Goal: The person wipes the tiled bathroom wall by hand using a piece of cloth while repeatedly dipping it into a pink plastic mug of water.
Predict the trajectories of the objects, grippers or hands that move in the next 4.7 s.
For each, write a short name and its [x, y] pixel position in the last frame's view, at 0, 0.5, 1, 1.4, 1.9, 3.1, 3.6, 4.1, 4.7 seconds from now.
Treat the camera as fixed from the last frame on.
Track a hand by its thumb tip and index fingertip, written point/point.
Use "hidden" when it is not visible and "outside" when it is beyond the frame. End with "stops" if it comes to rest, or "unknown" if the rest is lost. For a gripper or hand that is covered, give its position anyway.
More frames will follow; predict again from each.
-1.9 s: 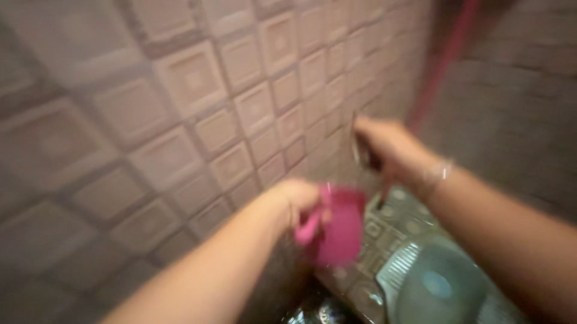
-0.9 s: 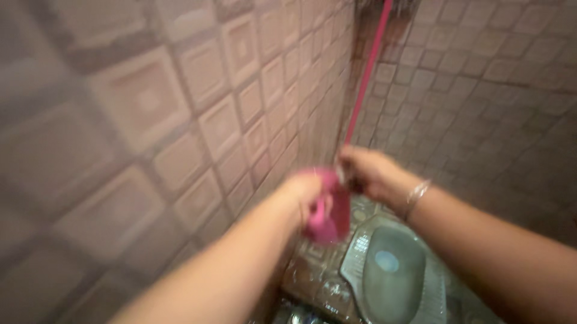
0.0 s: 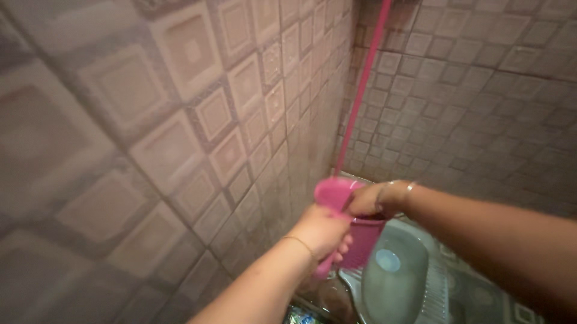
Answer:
pink plastic mug: [350, 223] [342, 119] [382, 267] [443, 151] outside outside outside outside outside
small brown scrubbing pad: [410, 129] [454, 89] [507, 229] outside outside outside outside outside outside
left hand: [349, 219]/[352, 226] [350, 98]/[362, 97] [391, 231]/[402, 234] [472, 173]/[481, 176] outside outside outside outside outside
right hand: [350, 221]/[354, 223] [443, 75]/[433, 84] [471, 196]/[472, 208] [575, 237]/[558, 250] outside outside outside outside outside

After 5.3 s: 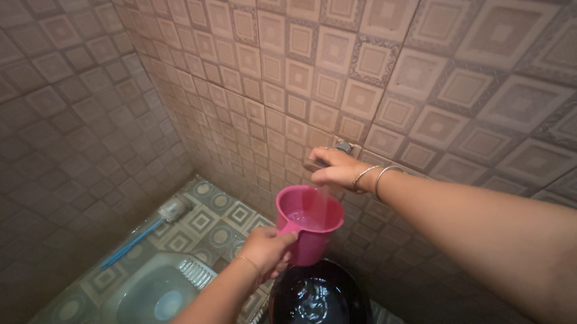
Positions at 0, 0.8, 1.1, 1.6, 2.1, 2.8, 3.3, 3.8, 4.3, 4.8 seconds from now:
pink plastic mug: [309, 222] [309, 207] [313, 188] [317, 195] [274, 225] [256, 183] [275, 180] [379, 205] [404, 157] [392, 178]
small brown scrubbing pad: [315, 165] [334, 142] [332, 139] [321, 139] [263, 166] [268, 178] [272, 189] [352, 207] outside outside
left hand: [295, 233]/[290, 248] [292, 216]/[290, 227] [294, 198]/[289, 208] [299, 206]/[293, 218] [255, 235]/[249, 251] [222, 213]/[222, 225] [270, 214]/[263, 222] [352, 247]/[347, 250] [383, 190]/[372, 200] [372, 204]/[361, 216]
right hand: [316, 180]/[314, 168] [334, 158]/[333, 131] [333, 159]/[333, 129] [332, 155]/[339, 137] [275, 188]/[278, 171] [294, 158]/[286, 155] [264, 160]/[268, 162] [352, 228]/[356, 194] outside unknown

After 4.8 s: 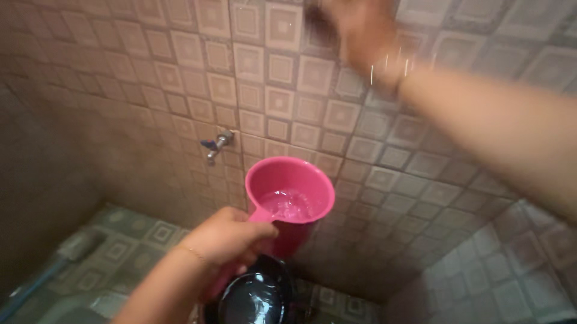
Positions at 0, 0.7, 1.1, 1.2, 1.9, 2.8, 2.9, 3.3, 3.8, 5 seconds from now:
pink plastic mug: [289, 201] [308, 182] [332, 190] [340, 199] [401, 224] [295, 222] [277, 218] [239, 200] [265, 207] [339, 202]
small brown scrubbing pad: [335, 55] [356, 111] [388, 122] [370, 125] hidden hidden hidden [158, 52] [257, 68] [347, 66]
left hand: [275, 227]/[268, 240] [290, 210]/[282, 224] [314, 218]/[306, 232] [322, 228]/[317, 234] [375, 255]/[359, 246] [277, 249]/[276, 252] [263, 248]/[258, 253] [223, 234]/[221, 242] [246, 234]/[239, 242] [312, 227]/[314, 224]

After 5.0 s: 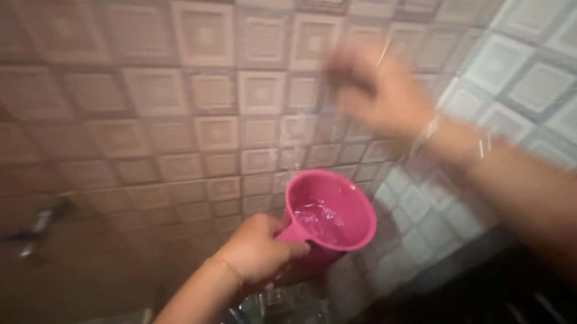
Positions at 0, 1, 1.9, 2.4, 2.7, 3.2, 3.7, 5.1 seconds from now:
pink plastic mug: [328, 217] [319, 213] [335, 226] [321, 226] [309, 233] [312, 226] [301, 227] [349, 224]
small brown scrubbing pad: [347, 74] [394, 61] [362, 136] [346, 172] [355, 159] [389, 172] [398, 166] hidden
left hand: [305, 249]/[301, 243] [301, 241]/[295, 242] [316, 258]/[304, 242] [301, 251]/[293, 247] [289, 261]/[285, 256] [291, 253]/[285, 253] [277, 249]/[267, 258] [324, 267]/[315, 237]
right hand: [343, 106]/[331, 73] [394, 104]/[404, 68] [333, 239]/[337, 229] [346, 183]/[344, 172] [363, 166]/[363, 151] [390, 169]/[391, 157] [392, 156]/[400, 156] [347, 253]/[349, 246]

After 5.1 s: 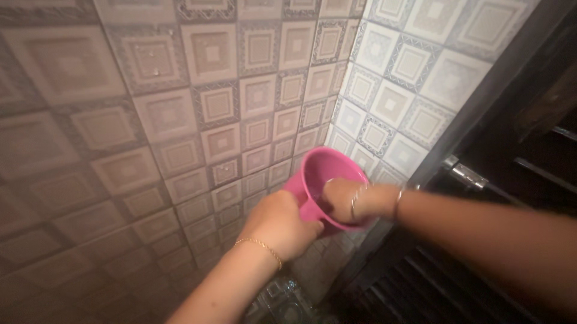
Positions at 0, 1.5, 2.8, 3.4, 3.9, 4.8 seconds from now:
pink plastic mug: [330, 189] [286, 192] [306, 203] [318, 187] [301, 207] [332, 163]
small brown scrubbing pad: hidden [344, 160] [371, 164] [362, 79] outside [379, 95]
left hand: [319, 228]/[304, 210] [271, 218]/[264, 227] [290, 229]/[281, 237] [305, 231]/[290, 216] [293, 231]/[288, 236] [327, 185]/[322, 189]
right hand: [330, 221]/[330, 216] [341, 155]/[344, 145] [373, 178]/[355, 162] [293, 221]/[300, 211] [337, 25]/[350, 14] [382, 114]/[381, 108]

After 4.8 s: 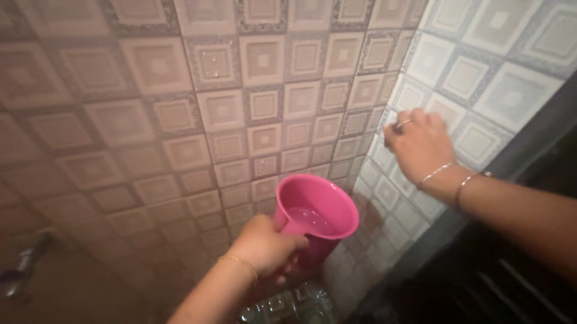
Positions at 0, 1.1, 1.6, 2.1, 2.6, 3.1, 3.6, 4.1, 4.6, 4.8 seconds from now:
pink plastic mug: [315, 216] [271, 243] outside outside outside hidden hidden outside outside outside
small brown scrubbing pad: [391, 135] [253, 245] outside outside outside outside outside hidden hidden hidden
left hand: [303, 243]/[298, 245] [257, 278]/[252, 288] outside outside outside unknown
right hand: [392, 159]/[393, 151] [262, 276]/[249, 253] outside outside outside outside outside outside outside outside

